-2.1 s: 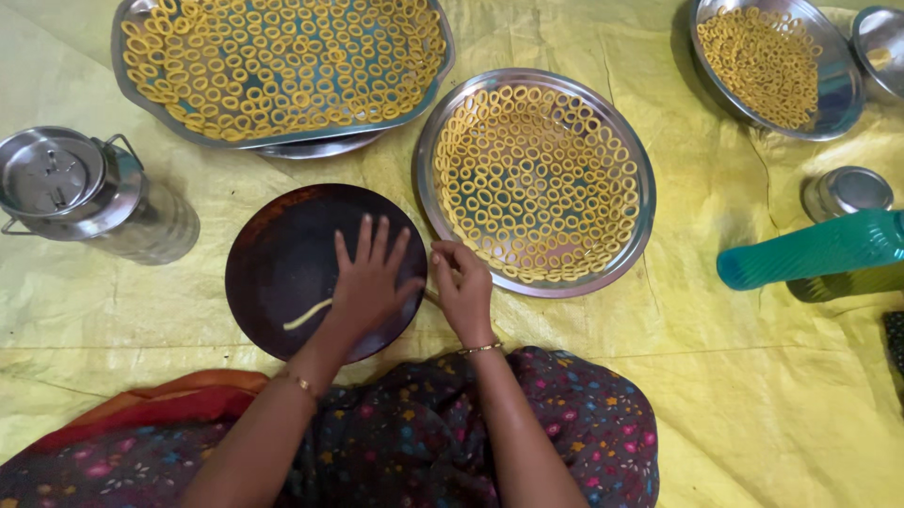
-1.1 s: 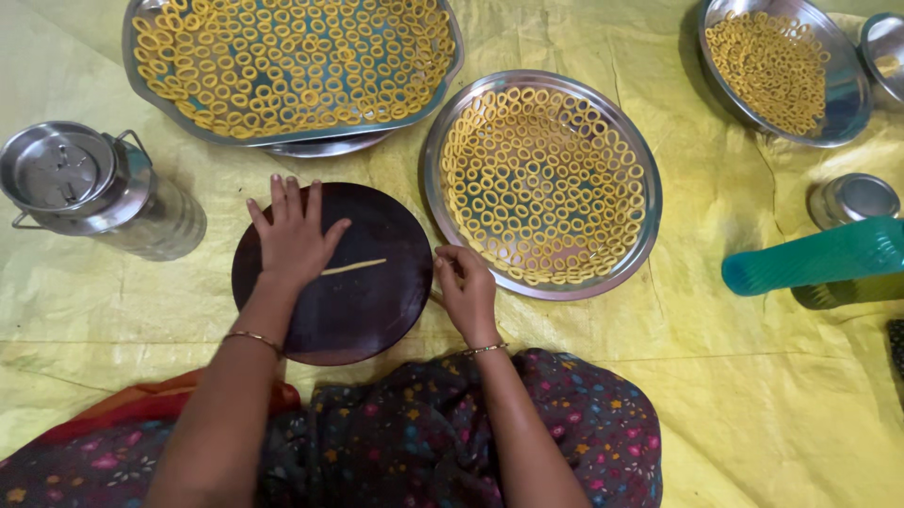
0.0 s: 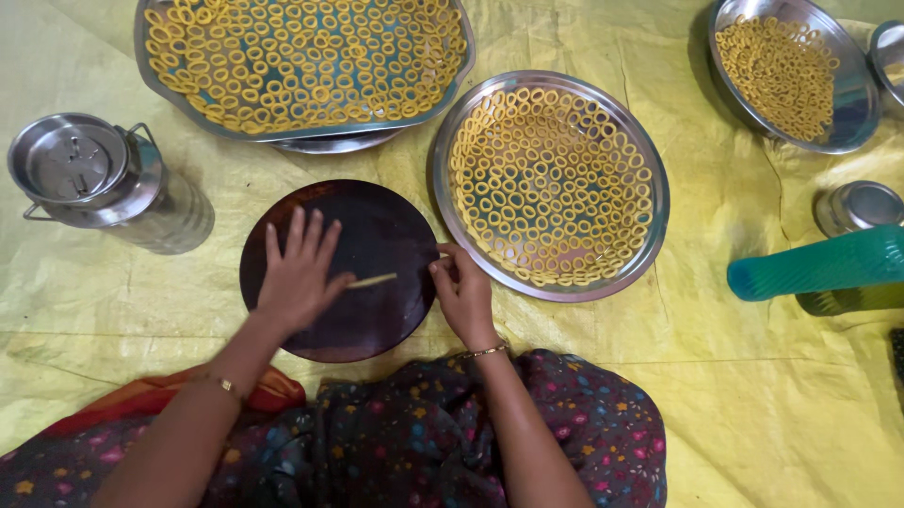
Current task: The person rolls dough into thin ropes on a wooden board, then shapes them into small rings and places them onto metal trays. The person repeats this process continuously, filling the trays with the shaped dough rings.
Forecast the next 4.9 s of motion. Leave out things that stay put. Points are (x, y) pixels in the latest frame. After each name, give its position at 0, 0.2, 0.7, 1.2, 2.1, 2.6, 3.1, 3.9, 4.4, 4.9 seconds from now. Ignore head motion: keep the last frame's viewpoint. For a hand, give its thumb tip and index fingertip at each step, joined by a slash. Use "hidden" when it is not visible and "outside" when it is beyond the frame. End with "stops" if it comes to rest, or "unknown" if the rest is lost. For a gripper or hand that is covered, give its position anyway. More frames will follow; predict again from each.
thin yellow dough rope: (345, 286) (339, 314) (331, 265) (344, 282) (342, 272) (351, 299) (348, 260) (359, 268) (361, 307) (352, 267)
left hand: (353, 275)/(331, 219) (353, 328)/(335, 267) (364, 239)/(338, 189) (388, 291)/(370, 237) (420, 249)/(401, 197) (439, 330)/(438, 270) (439, 230)/(418, 181) (424, 225)/(404, 177) (427, 326)/(415, 267) (423, 227)/(402, 178)
right hand: (433, 266)/(439, 248) (435, 266)/(446, 242) (436, 266)/(451, 239) (440, 264)/(454, 238) (447, 257)/(462, 232) (450, 257)/(464, 232) (451, 253)/(465, 231) (454, 255)/(465, 230) (444, 258)/(458, 231) (459, 251)/(473, 227)

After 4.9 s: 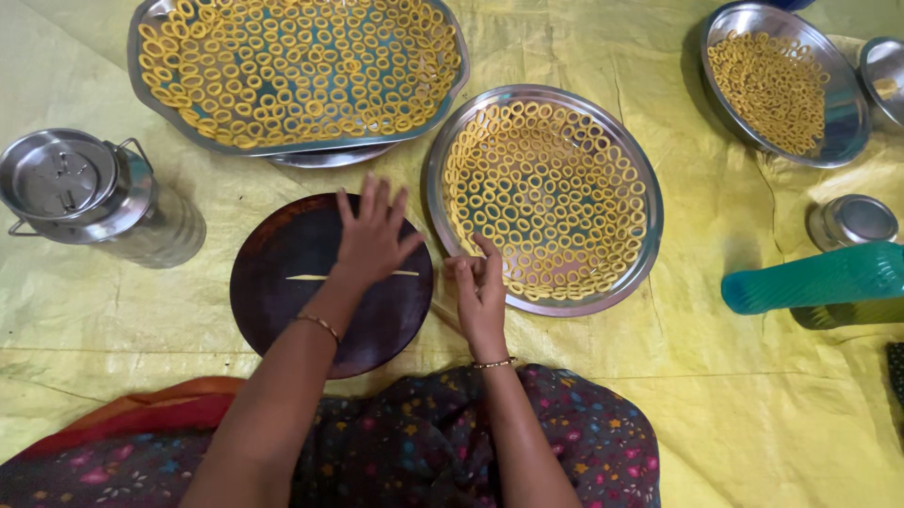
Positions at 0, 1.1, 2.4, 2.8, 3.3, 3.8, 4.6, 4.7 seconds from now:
thin yellow dough rope: (352, 275) (355, 288) (360, 295) (358, 304) (356, 311) (356, 317) (360, 309) (360, 320)
left hand: (424, 236)/(403, 186) (430, 304)/(423, 246) (416, 283)/(405, 227) (380, 302)/(372, 243) (374, 308)/(358, 249) (375, 325)/(363, 265) (400, 321)/(386, 263) (399, 348)/(389, 288)
right hand: (461, 261)/(475, 237) (455, 261)/(460, 240) (448, 269)/(453, 247) (447, 271)/(452, 249) (440, 273)/(439, 258) (439, 273)/(437, 260) (437, 275)/(431, 263) (437, 275)/(430, 264)

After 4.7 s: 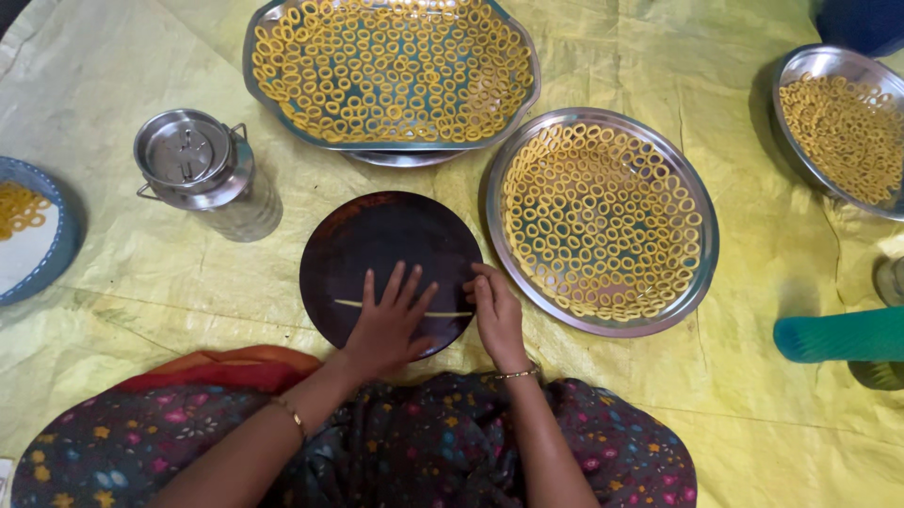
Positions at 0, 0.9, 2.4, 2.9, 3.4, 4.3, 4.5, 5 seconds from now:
thin yellow dough rope: (403, 312) (395, 306) (400, 277) (400, 269) (401, 291) (402, 285) (402, 281) (403, 305)
left hand: (435, 344)/(433, 285) (448, 346)/(445, 283) (473, 302)/(471, 248) (494, 267)/(491, 216) (489, 325)/(491, 268) (462, 276)/(450, 222) (445, 258)/(434, 205) (442, 313)/(434, 256)
right hand: (480, 277)/(474, 267) (505, 269)/(496, 256) (527, 268)/(521, 248) stops

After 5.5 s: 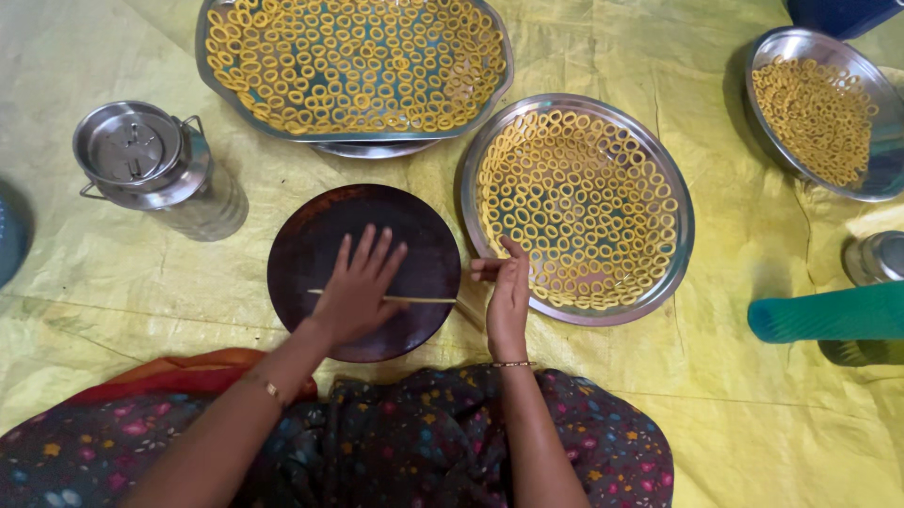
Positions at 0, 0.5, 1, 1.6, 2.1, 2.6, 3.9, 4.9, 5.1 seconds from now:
thin yellow dough rope: (383, 298) (380, 293) (370, 320) (373, 281) (377, 282) (375, 278) (375, 278) (377, 291) (378, 289)
left hand: (409, 306)/(402, 247) (396, 271)/(379, 214) (388, 333)/(388, 273) (348, 229)/(322, 189) (347, 320)/(297, 290) (341, 297)/(315, 270) (362, 313)/(331, 262) (319, 293)/(320, 281) (315, 281)/(315, 272)
right hand: (513, 258)/(501, 238) (505, 259)/(496, 239) (503, 259)/(494, 239) (501, 259)/(492, 240) (487, 263)/(484, 243) (484, 264)/(483, 245) (482, 264)/(481, 244) (481, 265)/(476, 248) (479, 264)/(468, 255)

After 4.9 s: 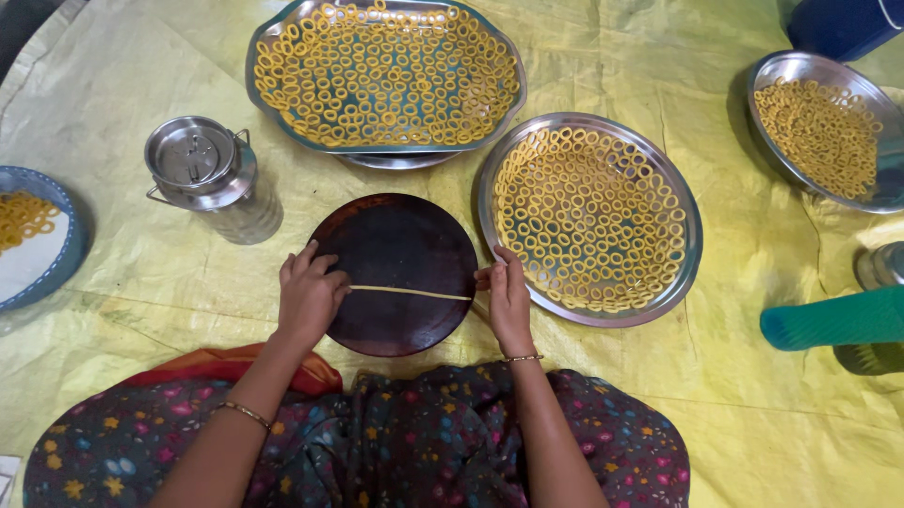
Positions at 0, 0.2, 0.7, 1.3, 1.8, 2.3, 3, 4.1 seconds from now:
left hand: (346, 291)/(346, 281) (342, 280)/(342, 272) (351, 294)/(349, 270) (449, 295)/(446, 288) (451, 254)/(427, 208) (483, 318)/(477, 267) (476, 315)/(468, 261) (440, 260)/(425, 208)

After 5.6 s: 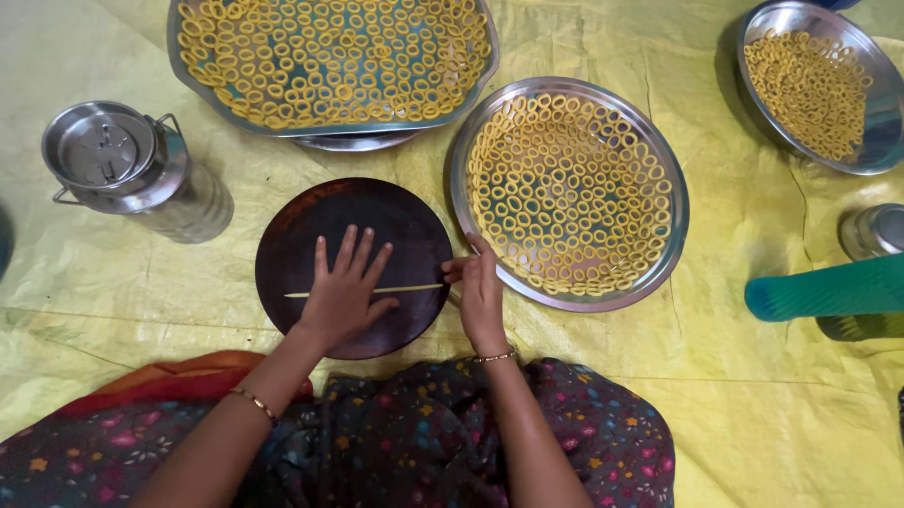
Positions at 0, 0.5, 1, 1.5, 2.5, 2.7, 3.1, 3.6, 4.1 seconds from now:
thin yellow dough rope: (364, 291) (360, 262) (366, 301) (366, 278) (359, 283) (366, 301) (357, 259) (366, 296) (357, 274)
left hand: (396, 303)/(386, 245) (386, 231)/(364, 183) (413, 304)/(398, 245) (438, 259)/(421, 207) (454, 299)/(446, 240) (465, 333)/(459, 268) (451, 226)/(432, 176) (465, 330)/(458, 268) (422, 242)/(404, 192)
right hand: (472, 257)/(469, 235) (474, 257)/(469, 236) (459, 262)/(459, 243) (479, 256)/(474, 237) (491, 249)/(488, 230) stops

